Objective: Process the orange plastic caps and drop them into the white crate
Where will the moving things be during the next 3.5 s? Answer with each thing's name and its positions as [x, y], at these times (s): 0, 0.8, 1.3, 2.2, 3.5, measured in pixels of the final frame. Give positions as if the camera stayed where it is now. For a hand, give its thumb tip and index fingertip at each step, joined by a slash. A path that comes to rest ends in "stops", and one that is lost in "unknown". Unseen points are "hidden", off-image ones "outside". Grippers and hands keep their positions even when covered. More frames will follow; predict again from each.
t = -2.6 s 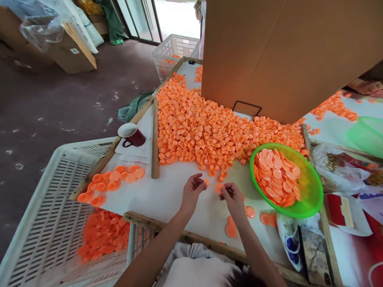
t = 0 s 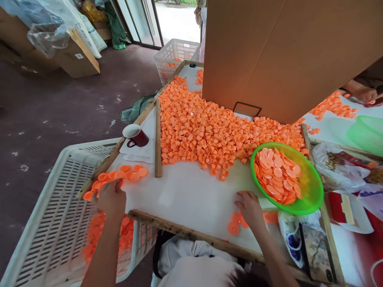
orange plastic cap: hidden hidden hidden [203, 186] [211, 192]
orange plastic disc: hidden [243, 193] [246, 198] [214, 185] [213, 193]
left hand: [120, 184]/[122, 179] [141, 179]/[141, 176] [175, 165]/[176, 161] [205, 190]/[204, 183] [213, 198]/[212, 186]
right hand: [239, 201]/[237, 195] [242, 194]/[242, 188] [240, 196]/[241, 193] [217, 183]/[217, 185] [210, 199]/[214, 192]

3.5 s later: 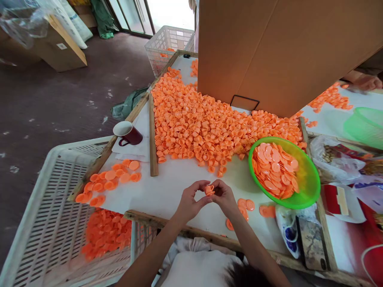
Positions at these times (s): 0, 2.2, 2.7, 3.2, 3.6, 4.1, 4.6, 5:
orange plastic cap: hidden hidden hidden [195, 184] [207, 183] [209, 182] [203, 178] [207, 180]
orange plastic disc: hidden [208, 174] [199, 166] [196, 183] [212, 185] [210, 180] [217, 180] [212, 180]
right hand: [208, 197]/[212, 190] [208, 176]/[211, 173] [196, 164]/[201, 165] [193, 185]/[194, 184] [197, 179]/[195, 173] [210, 187]/[213, 179] [219, 179]/[219, 182] [215, 183]/[213, 181]

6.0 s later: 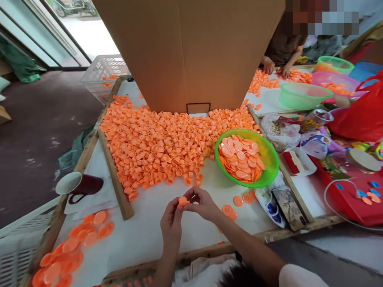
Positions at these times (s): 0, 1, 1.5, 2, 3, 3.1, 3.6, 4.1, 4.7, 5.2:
orange plastic disc: hidden hidden hidden hidden [202, 195] [199, 197] [190, 201] [188, 200] [186, 201] hidden
right hand: [184, 209]/[186, 199] [185, 208]/[186, 201] [228, 199]/[228, 188] [210, 218]/[209, 196] [206, 192]/[207, 192] [203, 194]/[204, 193] [191, 202]/[190, 196] [187, 205]/[188, 199] [185, 207]/[185, 200] [214, 196]/[210, 190]

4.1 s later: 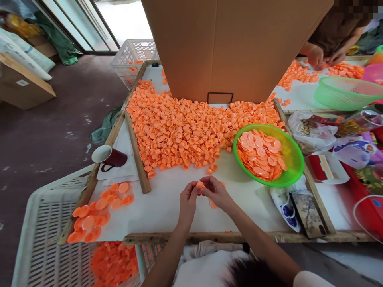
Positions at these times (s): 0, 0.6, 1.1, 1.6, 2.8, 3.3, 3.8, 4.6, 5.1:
orange plastic disc: hidden hidden [221, 186] [226, 184] [204, 186] [203, 187] hidden hidden hidden
orange plastic cap: hidden hidden hidden hidden hidden hidden hidden [184, 185] [198, 187]
orange plastic disc: hidden hidden hidden hidden hidden hidden [215, 192] [210, 188] [203, 188]
right hand: [201, 189]/[201, 184] [198, 191]/[198, 185] [226, 186]/[222, 180] [227, 184]/[221, 179] [203, 190]/[204, 184] [203, 185]/[203, 184] [216, 196]/[213, 187] [213, 183]/[208, 183] [201, 185]/[202, 179]

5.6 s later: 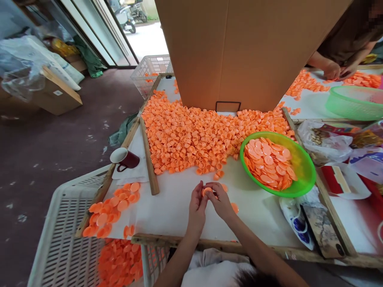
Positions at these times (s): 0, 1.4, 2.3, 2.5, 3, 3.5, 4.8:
orange plastic cap: hidden hidden hidden hidden [197, 179] [211, 190] [209, 194]
orange plastic disc: hidden hidden [220, 192] [223, 192] [224, 188] [214, 188] [211, 193]
left hand: [206, 194]/[202, 183] [201, 193]/[203, 196] [171, 187]/[171, 181] [204, 183]/[209, 173] [199, 185]/[201, 185] [210, 189]/[212, 186] [207, 188]/[205, 186]
right hand: [207, 190]/[204, 186] [204, 195]/[202, 192] [224, 196]/[219, 191] [226, 194]/[224, 192] [227, 187]/[227, 187] [214, 187]/[214, 187] [207, 194]/[206, 194]

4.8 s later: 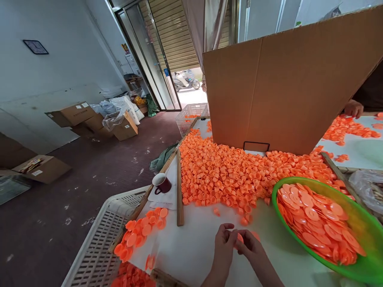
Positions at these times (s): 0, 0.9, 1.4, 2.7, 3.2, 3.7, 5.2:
left hand: [237, 229]/[234, 228] [240, 234]/[238, 234] [233, 230]/[234, 232] [226, 226]/[233, 218] [230, 223]/[230, 232] [233, 229]/[239, 238] [234, 230]/[237, 239]
right hand: [236, 238]/[235, 239] [241, 231]/[238, 236] [235, 237]/[234, 235] unknown

